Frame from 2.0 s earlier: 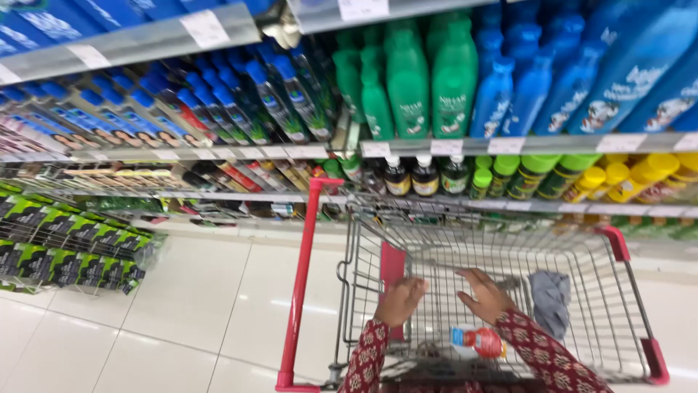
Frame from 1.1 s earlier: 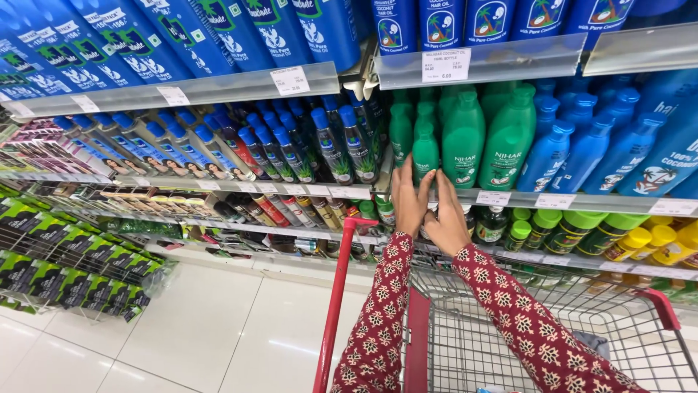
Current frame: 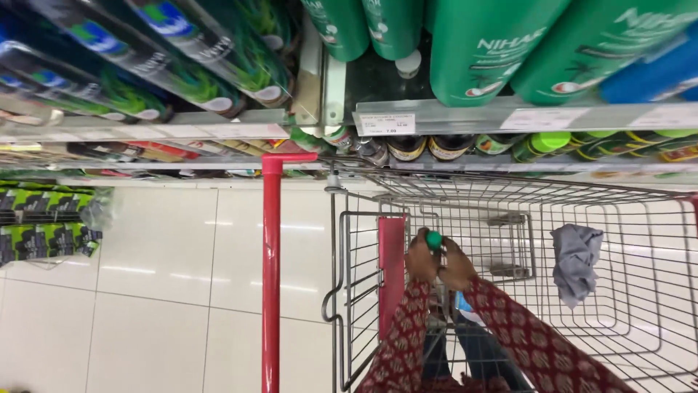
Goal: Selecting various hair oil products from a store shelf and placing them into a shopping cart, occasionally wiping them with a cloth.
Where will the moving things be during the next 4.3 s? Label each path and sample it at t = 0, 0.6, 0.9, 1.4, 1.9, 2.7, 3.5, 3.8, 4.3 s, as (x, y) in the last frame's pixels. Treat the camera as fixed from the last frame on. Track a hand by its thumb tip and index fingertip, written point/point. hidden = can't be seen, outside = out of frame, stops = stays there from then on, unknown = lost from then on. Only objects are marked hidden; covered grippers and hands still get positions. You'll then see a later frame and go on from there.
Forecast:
small green Nihar bottle: (434, 242) (414, 205) stops
medium green Nihar bottle: (485, 49) (485, 49) (485, 49) (461, 8) (444, 56) (452, 245) (446, 204) (439, 199) (439, 199)
large green Nihar bottle: (594, 46) (594, 46) (594, 46) (594, 46) (594, 46) (594, 46) (594, 46) (594, 46) outside
left hand: (438, 250)/(426, 229) (422, 228)/(415, 210) (436, 219)/(429, 201) (474, 74)/(406, 19) (503, 110)/(400, 46) (464, 258)/(442, 235) (451, 229)/(437, 194) (477, 202)/(470, 178) (566, 89)/outside
right hand: (441, 270)/(441, 236) (440, 248)/(432, 211) (447, 224)/(447, 179) (452, 160)/(506, 65) (469, 197)/(538, 81) (444, 257)/(467, 227) (460, 230)/(459, 195) (506, 196)/(519, 157) (562, 137)/(687, 15)

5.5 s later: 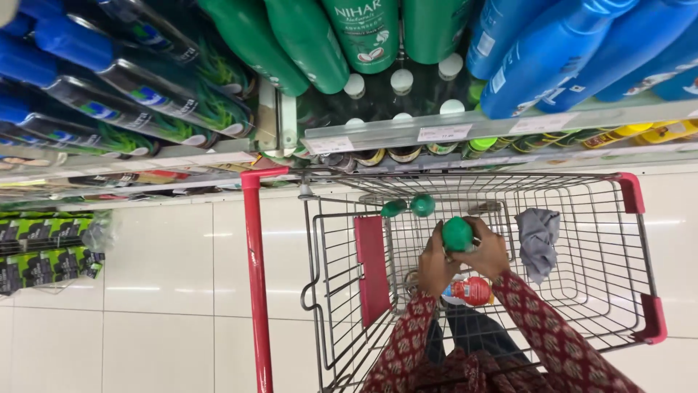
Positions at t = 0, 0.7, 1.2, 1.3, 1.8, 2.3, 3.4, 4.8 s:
large green Nihar bottle: (457, 235) (440, 208) (440, 215) stops
small green Nihar bottle: (311, 44) (311, 44) (311, 44) (311, 44) (308, 45) (320, 84) (400, 246) (398, 257)
left hand: (460, 256)/(439, 222) (449, 243)/(440, 206) (358, 168)/(348, 156) (322, 132)/(306, 116) (309, 83)/(288, 69) (345, 101)/(287, 78) (404, 247)/(394, 237) (285, 89)/(245, 65)
right hand: (450, 254)/(463, 219) (446, 214)/(442, 190) (387, 166)/(377, 151) (353, 135)/(332, 103) (330, 100)/(340, 38) (341, 115)/(349, 67) (409, 257)/(405, 239) (301, 110)/(291, 46)

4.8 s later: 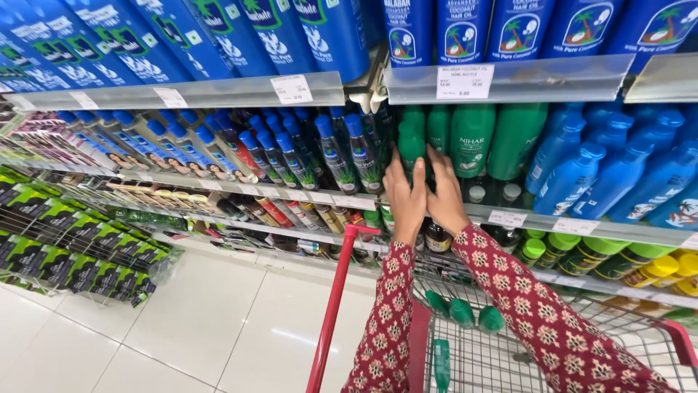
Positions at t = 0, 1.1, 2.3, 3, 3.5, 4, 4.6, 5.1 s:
small green Nihar bottle: (411, 145) (450, 358) (466, 309) stops
small blue Bajaj bottle: (567, 181) (567, 181) (570, 166) (536, 270) (513, 361) (507, 323) (498, 331) (492, 338)
small blue Bajaj bottle: (613, 183) (613, 183) (613, 183) (613, 183) (613, 183) (613, 183) (613, 183) (614, 167)
left hand: (420, 163)/(396, 147) (455, 360)/(438, 352) (566, 186)/(546, 159) (547, 280)/(526, 257) (522, 363)/(507, 353) (522, 336)/(512, 319) (593, 221)/(592, 200) (604, 196)/(582, 162)
right hand: (420, 180)/(428, 143) (462, 389)/(454, 366) (563, 209)/(609, 179) (541, 323)/(562, 274) (519, 389)/(531, 356) (540, 350)/(552, 323) (615, 228)/(629, 197) (607, 223)/(632, 182)

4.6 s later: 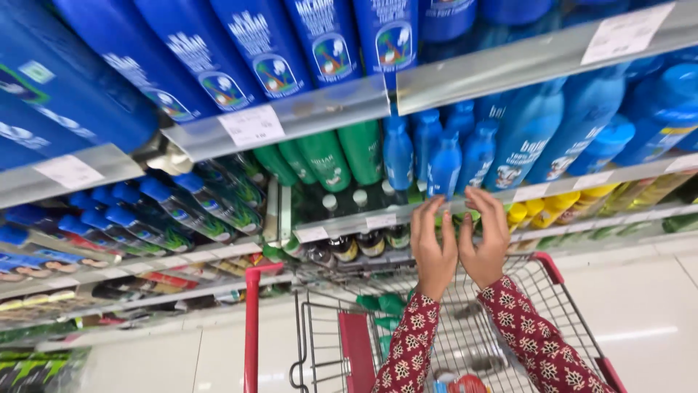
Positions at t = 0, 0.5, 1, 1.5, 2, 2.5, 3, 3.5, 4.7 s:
small blue Bajaj bottle: (444, 167) (446, 168) (442, 290) (449, 350) (445, 345) (437, 348) stops
small blue Bajaj bottle: (477, 158) (477, 158) (477, 158) (477, 158) (477, 158) (477, 158) (476, 156) (472, 207) (457, 323)
left hand: (450, 215)/(444, 197) (453, 190)/(428, 165) (456, 312)/(429, 287) (458, 365)/(439, 347) (449, 361)/(449, 341) (455, 268)/(454, 258) (471, 183)/(449, 150) (479, 222)/(447, 194) (451, 351)/(440, 327)
right hand: (468, 216)/(468, 188) (461, 213)/(465, 176) (452, 341)/(459, 291) (459, 380)/(457, 356) (463, 353)/(459, 325) (474, 264)/(470, 233) (480, 210)/(484, 168) (489, 249)/(493, 209) (464, 353)/(467, 328)

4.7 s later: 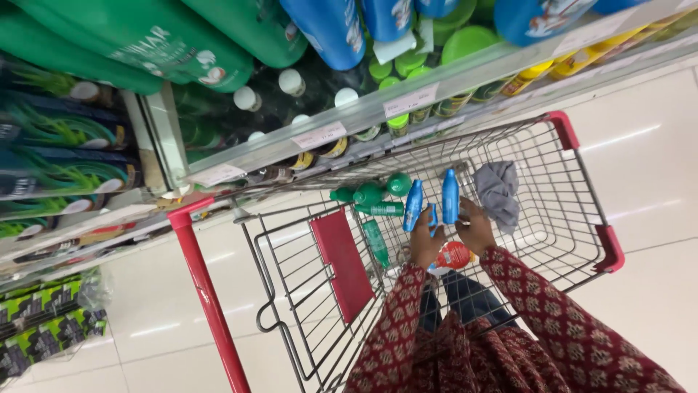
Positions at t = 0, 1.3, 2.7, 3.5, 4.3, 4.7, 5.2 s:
small blue Bajaj bottle: (449, 198) (437, 183) stops
large blue Bajaj bottle: (540, 16) outside (456, 160) stops
large blue Bajaj bottle: outside outside hidden outside outside (505, 186) (477, 191)
left hand: (443, 224)/(431, 203) outside (468, 166)/(453, 140) outside (614, 28)/outside (503, 206)/(481, 168) (467, 207)/(461, 176)
right hand: (457, 223)/(460, 197) (538, 31)/outside (465, 182)/(466, 144) outside (588, 36)/outside (481, 210)/(514, 165) (463, 205)/(484, 173)

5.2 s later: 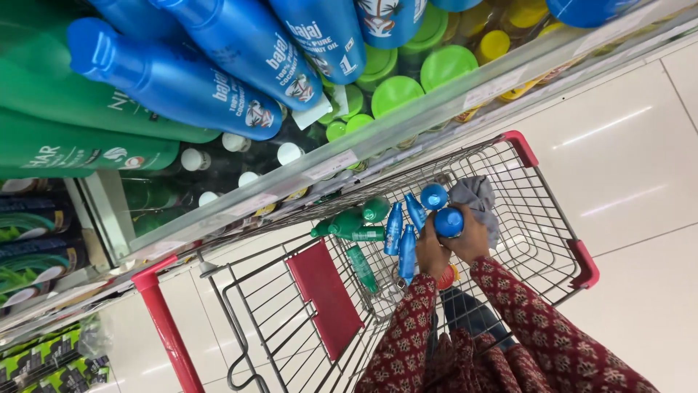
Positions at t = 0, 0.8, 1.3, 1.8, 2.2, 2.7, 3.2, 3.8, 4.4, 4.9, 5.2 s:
large blue Bajaj bottle: (448, 223) (432, 222) stops
small green Nihar bottle: (21, 169) (21, 169) (21, 169) (21, 169) outside outside outside (284, 310) (360, 283) (289, 310) (289, 310)
left hand: (443, 237)/(433, 208) (431, 241)/(415, 223) (290, 239)/(289, 229) (79, 244)/(56, 233) (11, 192)/outside (7, 198)/outside outside (310, 295)/(288, 278) (386, 290)/(359, 272) (326, 270)/(314, 253) (203, 251)/(198, 255)
right hand: (438, 237)/(453, 204) (441, 232)/(448, 209) (291, 249)/(265, 236) (130, 248)/(65, 212) (44, 210)/outside (62, 203)/outside (62, 241)/outside (335, 304)/(324, 269) (392, 302)/(384, 271) (328, 271)/(312, 243) (233, 255)/(202, 238)

